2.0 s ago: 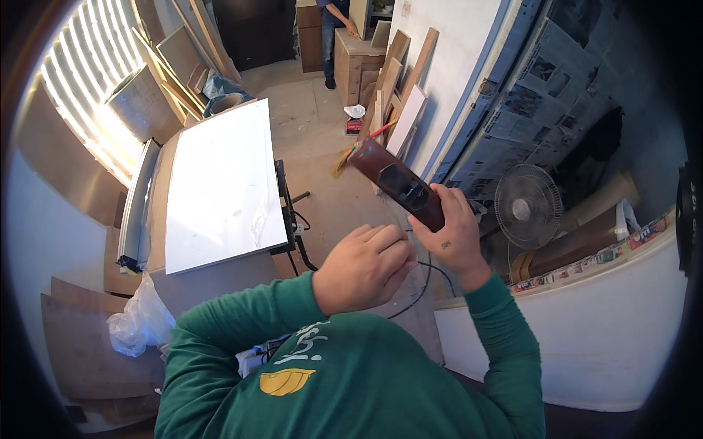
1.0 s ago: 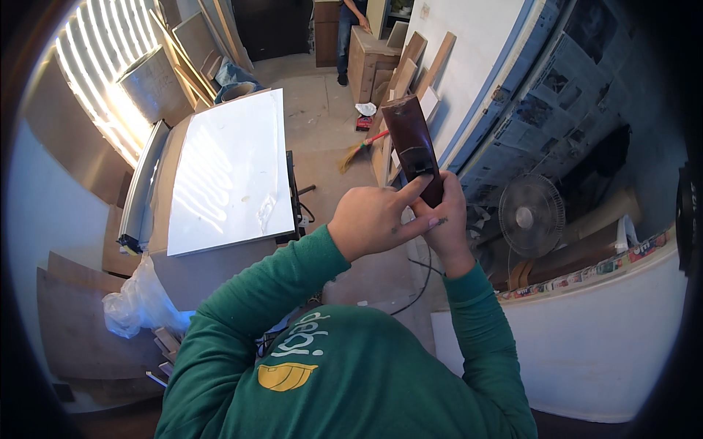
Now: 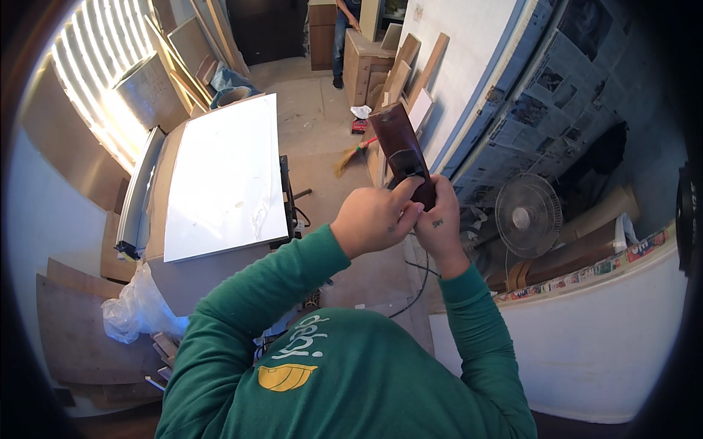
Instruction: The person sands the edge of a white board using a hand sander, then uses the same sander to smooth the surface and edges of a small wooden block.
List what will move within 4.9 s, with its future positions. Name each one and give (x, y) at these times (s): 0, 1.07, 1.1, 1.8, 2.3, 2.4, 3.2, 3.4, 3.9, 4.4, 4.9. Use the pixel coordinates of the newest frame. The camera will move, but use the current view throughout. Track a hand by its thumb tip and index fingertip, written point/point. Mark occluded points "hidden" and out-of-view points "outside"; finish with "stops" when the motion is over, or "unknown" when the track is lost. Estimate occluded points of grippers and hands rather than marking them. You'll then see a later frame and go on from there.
wooden hand plane: (403, 155) (408, 146) (409, 146) (412, 152) (435, 139) (445, 146) (411, 232) (403, 239) (372, 215) (405, 195) (417, 201)
left hand: (413, 212)/(415, 182) (425, 174)/(420, 159) (425, 173)/(420, 159) (426, 178)/(423, 167) (410, 173)/(408, 152) (402, 174)/(396, 152) (394, 263)/(413, 228) (387, 282)/(406, 232) (338, 214)/(376, 215) (378, 217)/(363, 193) (400, 230)/(413, 218)
right hand: (405, 199)/(422, 183) (412, 185)/(431, 172) (411, 185)/(431, 172) (418, 189)/(438, 171) (420, 179)/(431, 164) (441, 177)/(429, 164) (441, 271)/(419, 272) (442, 282)/(409, 275) (424, 223)/(348, 255) (429, 235)/(387, 236) (446, 234)/(404, 232)

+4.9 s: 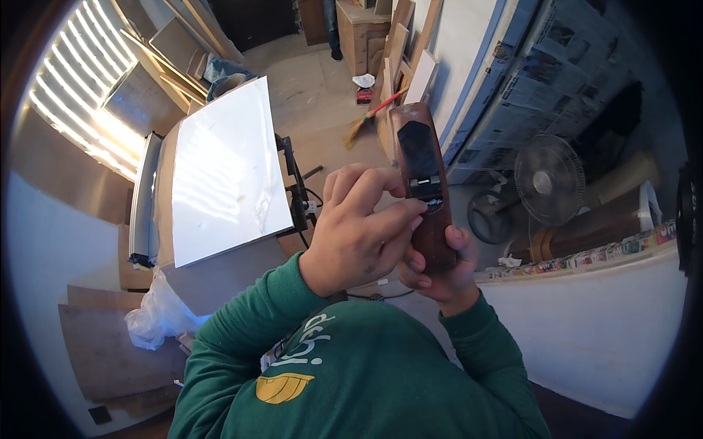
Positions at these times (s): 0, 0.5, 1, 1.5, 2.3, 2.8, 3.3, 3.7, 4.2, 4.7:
wooden hand plane: (423, 184) (409, 211) (440, 350) (434, 349) (437, 343) (458, 316) (547, 311) (528, 266) (522, 253) (472, 191)
left hand: (404, 221)/(419, 208) (366, 256)/(361, 252) (318, 309)/(333, 301) (339, 289)/(340, 278) (403, 265)/(405, 259) (438, 285)/(436, 281) (484, 276)/(479, 279) (532, 209)/(527, 190) (575, 225)/(542, 161) (445, 107)/(458, 122)
right hand: (460, 222)/(410, 223) (437, 228)/(403, 238) (434, 359)/(446, 358) (429, 356)/(432, 364) (429, 343)/(428, 349) (443, 321)/(446, 320) (524, 330)/(525, 314) (551, 289)/(510, 275) (590, 304)/(460, 315) (539, 249)/(476, 235)

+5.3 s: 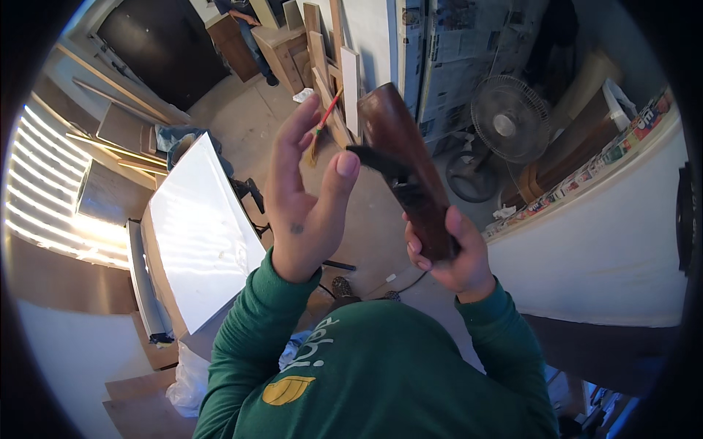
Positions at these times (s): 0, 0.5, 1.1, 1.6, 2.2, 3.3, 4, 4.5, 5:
wooden hand plane: (409, 170) (408, 167) (367, 182) (370, 178) (378, 181) (391, 183) (429, 168) (425, 169) (421, 169)
left hand: (349, 149)/(327, 120) (408, 232)/(378, 170) (390, 234)/(393, 188) (394, 233)/(390, 196) (396, 234)/(393, 200) (398, 212)/(375, 191) (412, 245)/(411, 219) (430, 222)/(442, 202) (426, 227)/(434, 206)
right hand: (458, 205)/(407, 213) (440, 231)/(419, 203) (433, 220)/(437, 202) (426, 215)/(429, 208) (430, 214)/(432, 207) (415, 228)/(389, 212) (499, 219)/(412, 208) (486, 205)/(415, 200) (483, 214)/(413, 194)

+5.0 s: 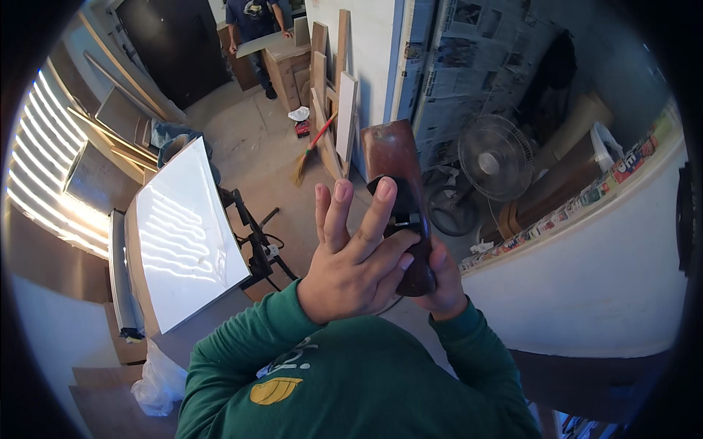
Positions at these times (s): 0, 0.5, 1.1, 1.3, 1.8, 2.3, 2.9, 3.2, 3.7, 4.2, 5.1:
wooden hand plane: (400, 203) (412, 203) (406, 208) (402, 211) (400, 213) (408, 205) (424, 201) (416, 207) (410, 216) (414, 259) (357, 290)
left hand: (399, 256)/(408, 237) (396, 256)/(404, 240) (391, 261)/(408, 246) (387, 263)/(402, 247) (385, 262)/(397, 250) (385, 258)/(388, 250) (410, 250)/(405, 201) (408, 249)/(408, 206) (379, 238)/(386, 217) (320, 328)/(320, 323) (214, 240)/(223, 232)
right hand: (453, 248)/(391, 225) (456, 252)/(396, 221) (447, 266)/(396, 236) (437, 269)/(391, 246) (431, 271)/(390, 246) (442, 264)/(396, 242) (436, 259)/(397, 230) (429, 263)/(399, 228) (425, 260)/(400, 226) (435, 272)/(408, 273) (356, 290)/(355, 301)

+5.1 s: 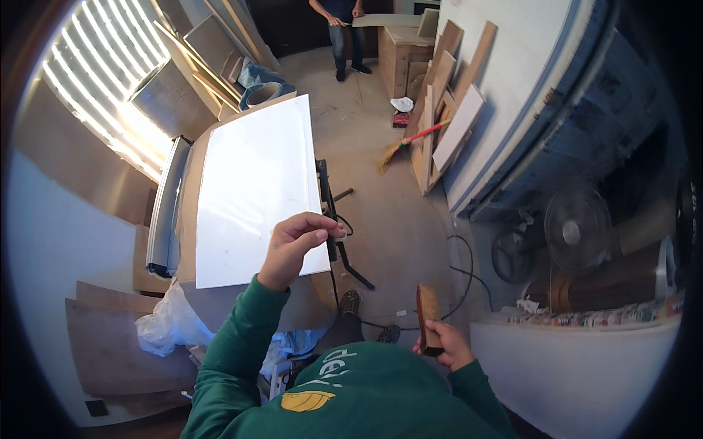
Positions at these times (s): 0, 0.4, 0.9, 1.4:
wooden hand plane: (428, 319) (406, 271) (380, 201) (342, 114)
left hand: (322, 235)/(334, 228) (305, 149)/(312, 148) (288, 128)/(293, 125) (282, 131)/(285, 128)
right hand: (429, 320)/(422, 328) (405, 284)/(403, 282) (395, 195)/(390, 209) (349, 111)/(339, 118)

